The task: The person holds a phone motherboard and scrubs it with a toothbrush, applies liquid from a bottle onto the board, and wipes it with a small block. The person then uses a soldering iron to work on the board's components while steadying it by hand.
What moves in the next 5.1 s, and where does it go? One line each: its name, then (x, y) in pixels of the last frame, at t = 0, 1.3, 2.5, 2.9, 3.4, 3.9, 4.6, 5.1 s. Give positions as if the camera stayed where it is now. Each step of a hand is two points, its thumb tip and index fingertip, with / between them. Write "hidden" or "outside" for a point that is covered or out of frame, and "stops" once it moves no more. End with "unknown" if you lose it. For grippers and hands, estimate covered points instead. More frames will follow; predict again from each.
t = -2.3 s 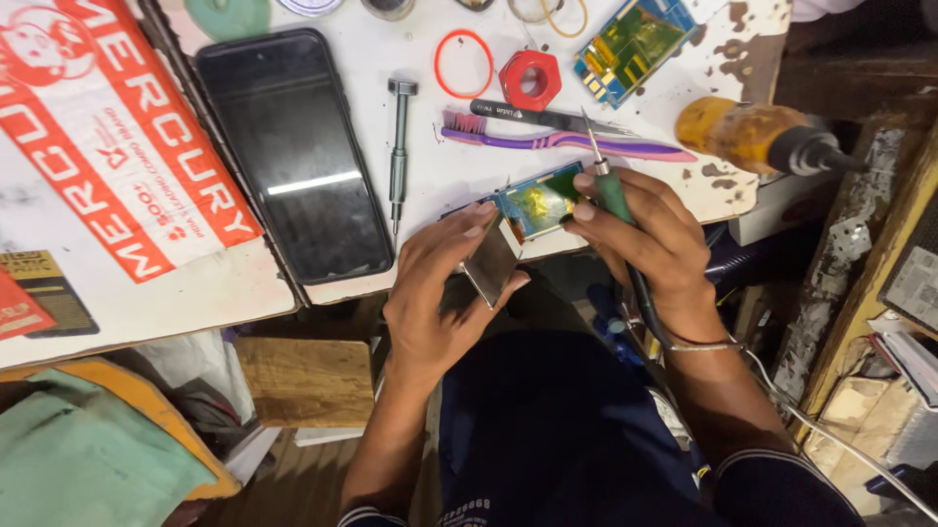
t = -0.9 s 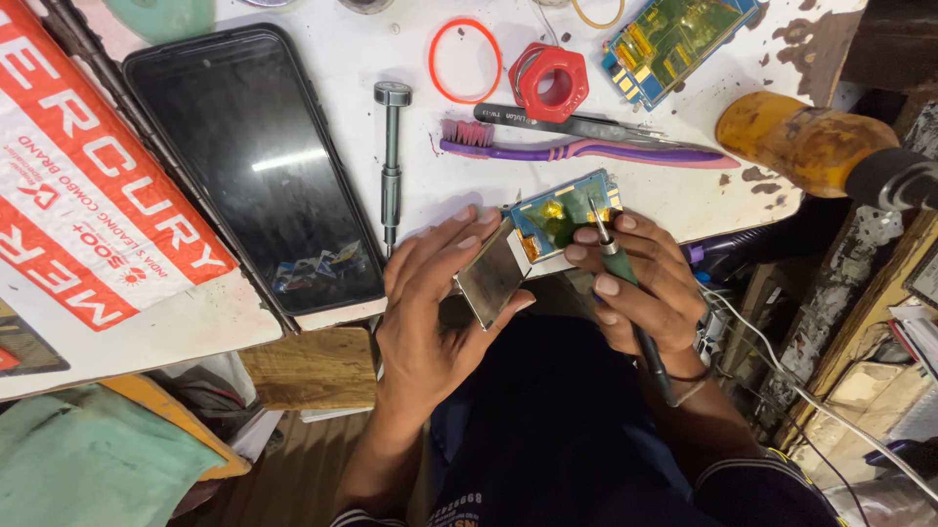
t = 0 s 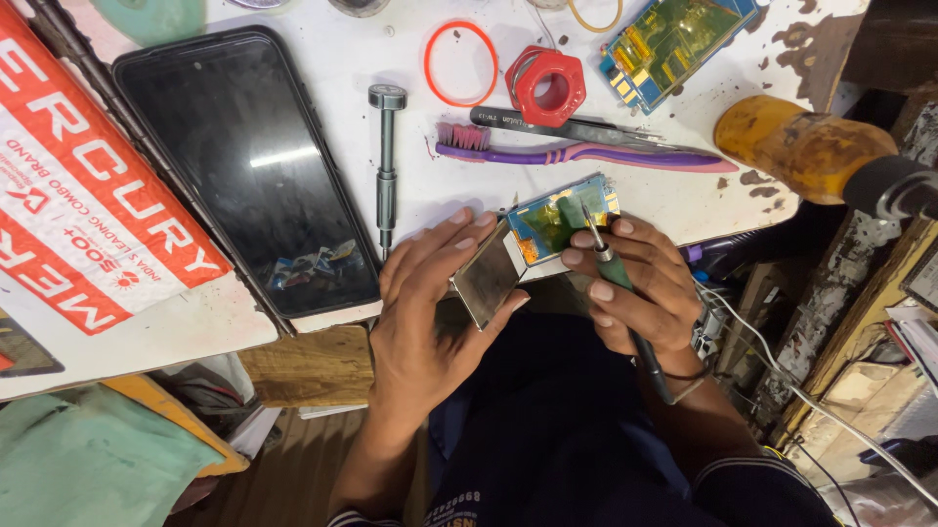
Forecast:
green-handled soldering iron: (619, 284) (587, 293) (607, 292) (614, 290) (612, 286) (612, 290) (623, 344) (619, 344)
left hand: (521, 290)/(468, 239) (511, 294)/(520, 266) (503, 285)/(521, 259) stops
right hand: (591, 308)/(595, 284) (556, 306)/(557, 295) (583, 314)/(585, 289) (590, 315)/(595, 289) (589, 313)/(593, 287) (590, 314)/(594, 287) (600, 348)/(620, 322) (592, 343)/(615, 320)

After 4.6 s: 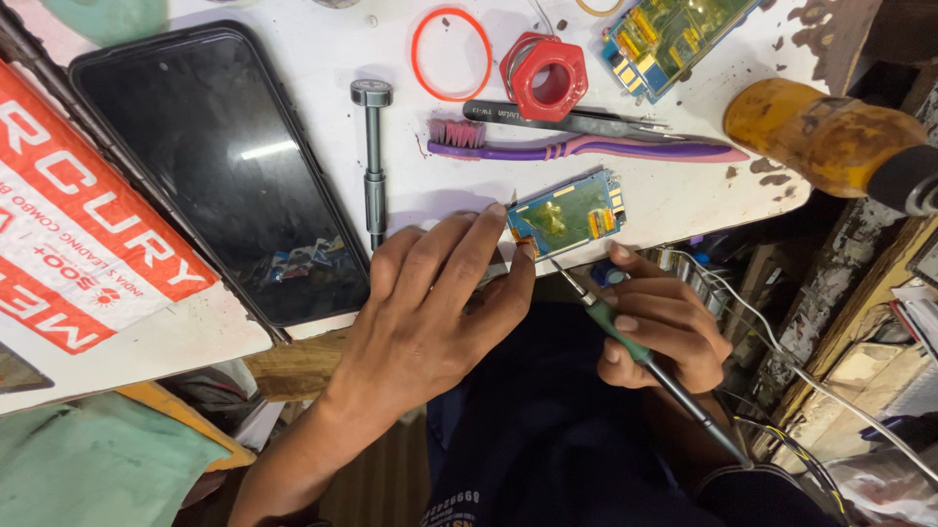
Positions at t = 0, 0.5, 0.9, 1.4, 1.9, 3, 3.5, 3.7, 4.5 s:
right hand: (604, 345)/(624, 318) (595, 341)/(619, 316) (588, 339)/(615, 316) (590, 336)/(615, 317) (583, 331)/(607, 320) (588, 330)/(610, 317) (587, 327)/(612, 316) stops

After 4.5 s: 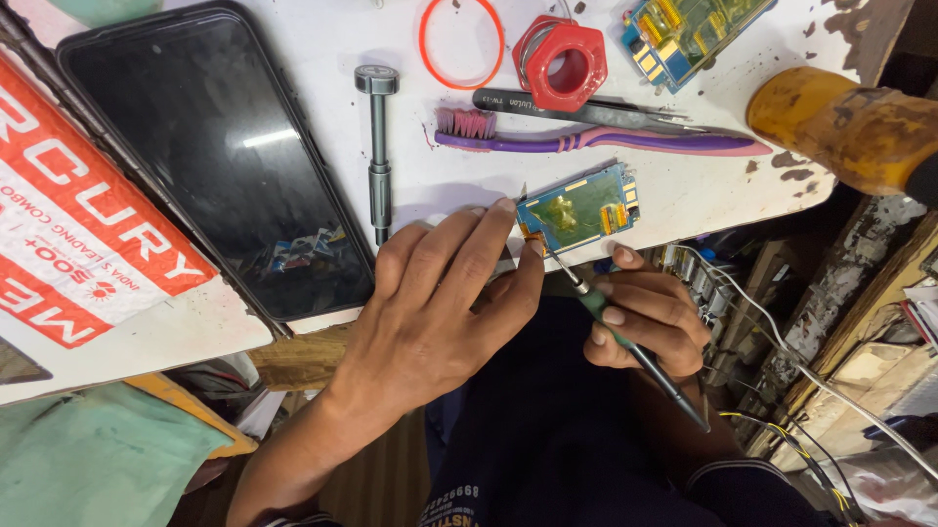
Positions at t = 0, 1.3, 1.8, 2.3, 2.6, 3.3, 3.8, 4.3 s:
green-handled soldering iron: (620, 335) (605, 337) (604, 336) stops
right hand: (587, 323)/(613, 315) (573, 319)/(600, 319) (569, 319)/(600, 317) (565, 318)/(597, 314) stops

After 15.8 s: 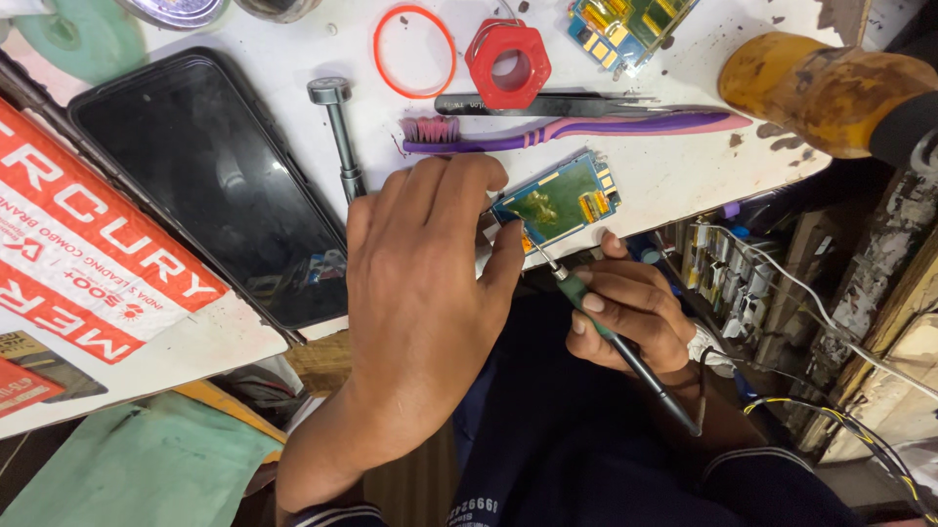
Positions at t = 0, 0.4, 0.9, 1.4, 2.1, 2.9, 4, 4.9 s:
right hand: (570, 308)/(593, 300) (569, 309)/(594, 300) (572, 310)/(598, 299) (574, 308)/(601, 300) (577, 309)/(604, 300) (580, 313)/(608, 301) stops

